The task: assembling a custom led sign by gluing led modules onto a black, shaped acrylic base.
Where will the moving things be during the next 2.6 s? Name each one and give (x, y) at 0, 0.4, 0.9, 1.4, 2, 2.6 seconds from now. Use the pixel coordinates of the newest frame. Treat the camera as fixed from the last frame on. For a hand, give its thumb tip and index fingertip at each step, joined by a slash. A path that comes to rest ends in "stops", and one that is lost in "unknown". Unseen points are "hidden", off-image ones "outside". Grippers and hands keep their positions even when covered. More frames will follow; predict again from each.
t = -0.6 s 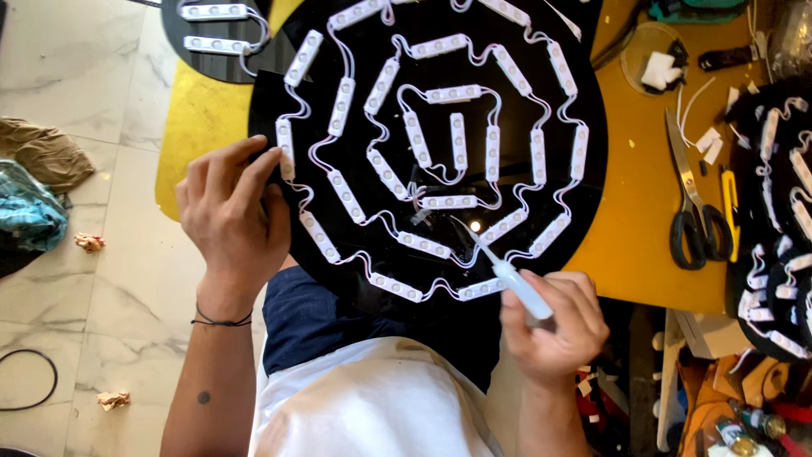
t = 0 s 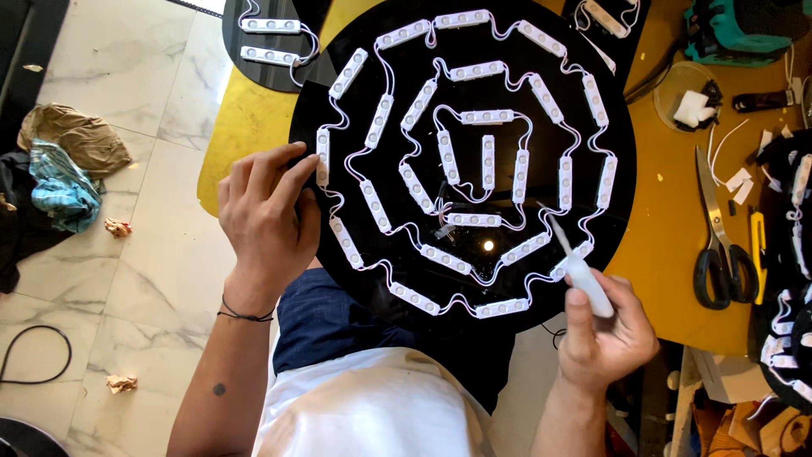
white glue bottle with thin nozzle: (584, 279) (477, 201) (451, 184) (688, 224) (703, 161) (671, 156)
right hand: (573, 287)/(586, 274) (467, 197)/(476, 188) (444, 189)/(459, 174) (677, 235)/(690, 223) (680, 167)/(704, 160) (646, 168)/(667, 165)

